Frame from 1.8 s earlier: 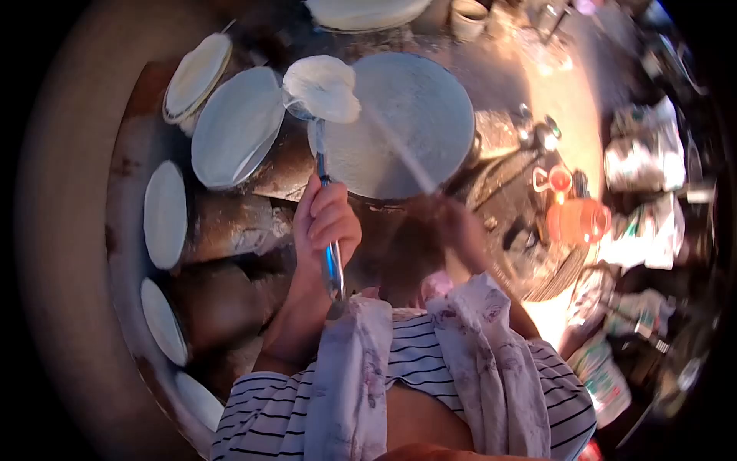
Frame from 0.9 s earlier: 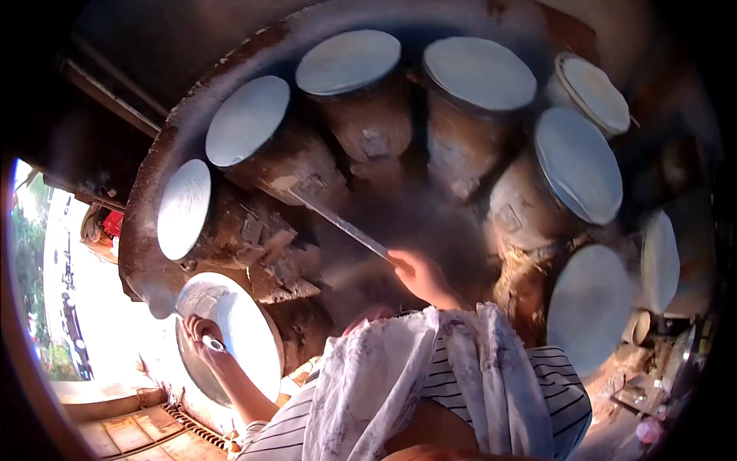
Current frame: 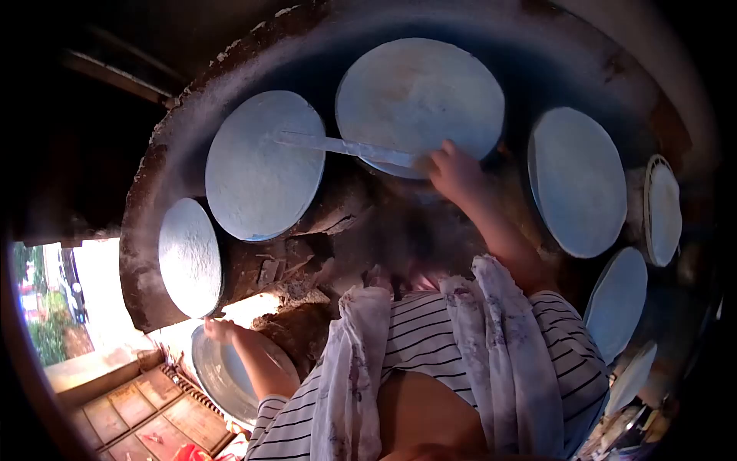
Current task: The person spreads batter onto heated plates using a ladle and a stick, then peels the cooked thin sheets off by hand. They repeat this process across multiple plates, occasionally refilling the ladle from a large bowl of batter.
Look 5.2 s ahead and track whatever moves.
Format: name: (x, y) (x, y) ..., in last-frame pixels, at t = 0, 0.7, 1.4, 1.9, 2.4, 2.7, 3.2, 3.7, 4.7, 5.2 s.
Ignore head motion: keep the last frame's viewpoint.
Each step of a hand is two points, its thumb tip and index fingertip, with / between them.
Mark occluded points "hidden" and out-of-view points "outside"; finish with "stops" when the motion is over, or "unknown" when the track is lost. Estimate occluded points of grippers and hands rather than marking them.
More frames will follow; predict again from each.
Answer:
long flat spreading stick: (357, 150) (352, 75) (553, 90) (468, 22) (499, 37) (460, 17) (497, 6) (640, 168) (659, 181) (661, 194)
thin round cooked sheet: (420, 104) (428, 80) (428, 59) (417, 91) (427, 100) (423, 103) (449, 99) (568, 172) (535, 169) (590, 190)
left hand: (203, 321)/(203, 318) (384, 115)/(379, 107) (426, 63)/(430, 55) (396, 149)/(405, 135) (404, 157)/(418, 145) (407, 156)/(420, 144) (414, 156)/(428, 145) (547, 210)/(555, 209) (548, 108)/(542, 106) (606, 155)/(604, 144)
right hand: (434, 166)/(435, 158) (442, 110)/(445, 100) (544, 110)/(532, 121) (483, 97)/(492, 96) (510, 106)/(516, 109) (483, 71)/(488, 71) (523, 64)/(523, 66) (625, 202)/(626, 205) (634, 224)/(633, 230) (637, 222)/(642, 221)

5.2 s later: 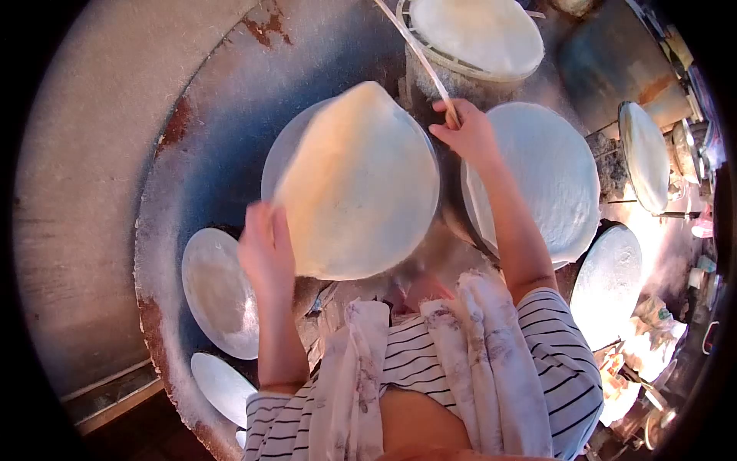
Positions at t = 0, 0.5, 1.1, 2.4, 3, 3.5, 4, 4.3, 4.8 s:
long flat spreading stick: (421, 58) (530, 67) (569, 13) (657, 148) (652, 154) (582, 113) (579, 103) (664, 198) (719, 225)
thin round cooked sheet: (357, 187) (339, 162) (488, 6) (468, 28) stops
thin round cooked sheet: (537, 182) (537, 182) (537, 182) (537, 182) (537, 182) (546, 198) (568, 208) (621, 218) (717, 193)
left hand: (279, 215)/(269, 208) (209, 170)/(190, 150) (452, 25)/(453, 24) (503, 159)/(513, 145) (519, 221)/(525, 206) (467, 149)/(455, 126) (485, 116)/(480, 107) (542, 123)/(536, 124) (706, 162)/(707, 156)
right hand: (436, 129)/(443, 115) (490, 113)/(519, 103) (544, 32)/(543, 32) (647, 189)/(651, 180) (648, 198)/(648, 188) (589, 156)/(595, 157) (619, 205)/(627, 201) (646, 229)/(654, 232) (713, 212)/(714, 217)

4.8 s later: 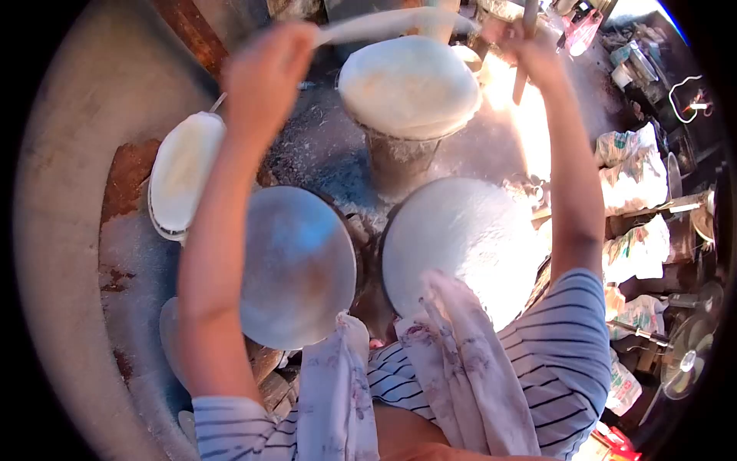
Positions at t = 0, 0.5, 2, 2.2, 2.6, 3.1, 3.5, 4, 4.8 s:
long flat spreading stick: (527, 29) (493, 75) outside outside outside outside hidden outside outside
thin round cooked sheet: (397, 21) (409, 84) hidden hidden hidden hidden hidden hidden hidden
left hand: (310, 44)/(307, 34) (366, 125)/(372, 112) outside outside outside outside unknown
right hand: (497, 30)/(507, 33) (483, 113)/(475, 100) outside outside outside outside outside outside outside

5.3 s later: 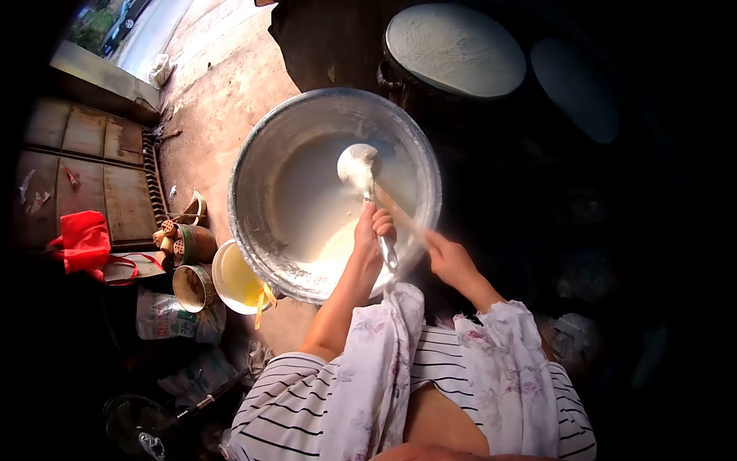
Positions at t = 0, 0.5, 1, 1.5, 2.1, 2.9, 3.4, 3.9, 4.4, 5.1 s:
metal ladle: (370, 198) (135, 217) (250, 197) (293, 204) (644, 320) (609, 425) (622, 408) (633, 392) (644, 373) (654, 358)
long flat spreading stick: (398, 212) (509, 136) (424, 188) (405, 184) (632, 329) (577, 421) (600, 412) (612, 410) (610, 407) (619, 401)
left hand: (370, 200)/(370, 217) (45, 136)/(102, 285) (238, 231)/(265, 245) (288, 235)/(299, 201) (639, 320)/(652, 315) (611, 423)/(612, 421) (623, 407)/(626, 401) (633, 392)/(635, 388) (644, 373)/(646, 368) (654, 350)/(656, 354)
right hand: (431, 247)/(426, 227) (550, 246)/(524, 165) (482, 289)/(461, 254) (462, 282)/(443, 256) (584, 392)/(592, 373) (569, 415)/(570, 417) (594, 398)/(596, 401) (605, 399)/(607, 401) (604, 394)/(606, 397) (606, 401)/(609, 400)

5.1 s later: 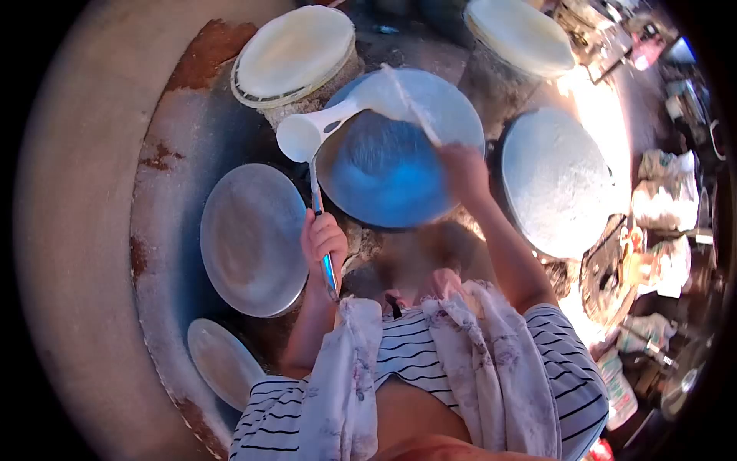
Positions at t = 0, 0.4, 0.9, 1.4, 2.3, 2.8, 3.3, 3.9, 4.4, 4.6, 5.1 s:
metal ladle: (314, 190) (373, 154) (366, 213) (326, 236) (382, 252) (319, 260) (270, 339) (299, 291) (403, 223) (405, 189) (398, 190)
long flat spreading stick: (417, 113) (435, 119) (425, 120) (395, 98) (432, 153) (419, 242) (408, 215) (452, 182) (459, 166) (493, 171) (454, 171)
left hand: (309, 212)/(311, 209) (382, 216)/(398, 170) (374, 239)/(400, 269) (331, 257)/(357, 284) (382, 261)/(385, 277) (319, 277)/(323, 311) (264, 337)/(268, 365) (300, 311)/(302, 280) (404, 238)/(404, 206) (396, 216)/(408, 181) (401, 176)/(393, 196)
right hand: (448, 166)/(439, 154) (478, 137)/(467, 127) (472, 127)/(458, 119) (447, 120)/(433, 114) (494, 132)/(484, 129) (447, 249)/(440, 234) (403, 262)/(411, 246) (473, 232)/(473, 216) (493, 224)/(486, 202) (508, 238)/(508, 214) (495, 224)/(490, 202)

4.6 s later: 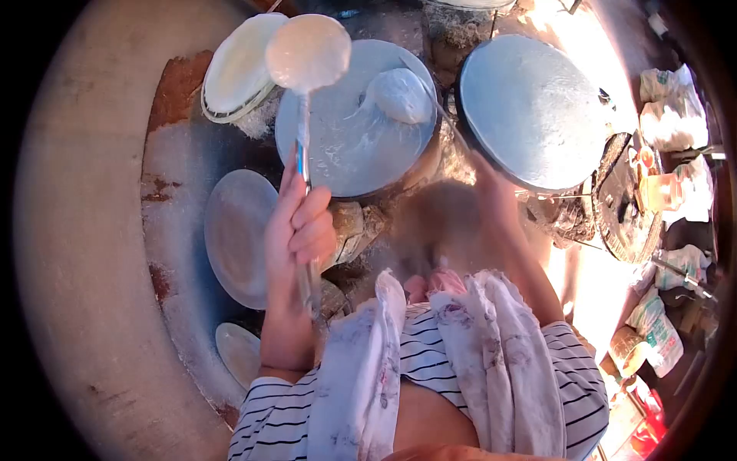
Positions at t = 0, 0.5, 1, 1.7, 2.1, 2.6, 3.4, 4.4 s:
metal ladle: (303, 150) (320, 154) (329, 192) (192, 252) (212, 254) (225, 241) (208, 256) (228, 309)
long flat spreading stick: (440, 111) (397, 123) (368, 117) (332, 140) (327, 155) (259, 206) (240, 203) (214, 228)
left hand: (300, 177)/(304, 142) (321, 141)/(316, 161) (318, 183)/(315, 197) (184, 249)/(180, 253) (207, 254)/(208, 267) (223, 239)/(227, 255) (212, 256)/(209, 250) (227, 307)/(223, 300)
right hand: (478, 178)/(471, 152) (459, 165)/(447, 144) (419, 182)/(414, 164) (379, 161)/(377, 147) (374, 195)/(378, 179) (297, 238)/(287, 222) (283, 231)/(270, 223) (253, 217)/(239, 218)

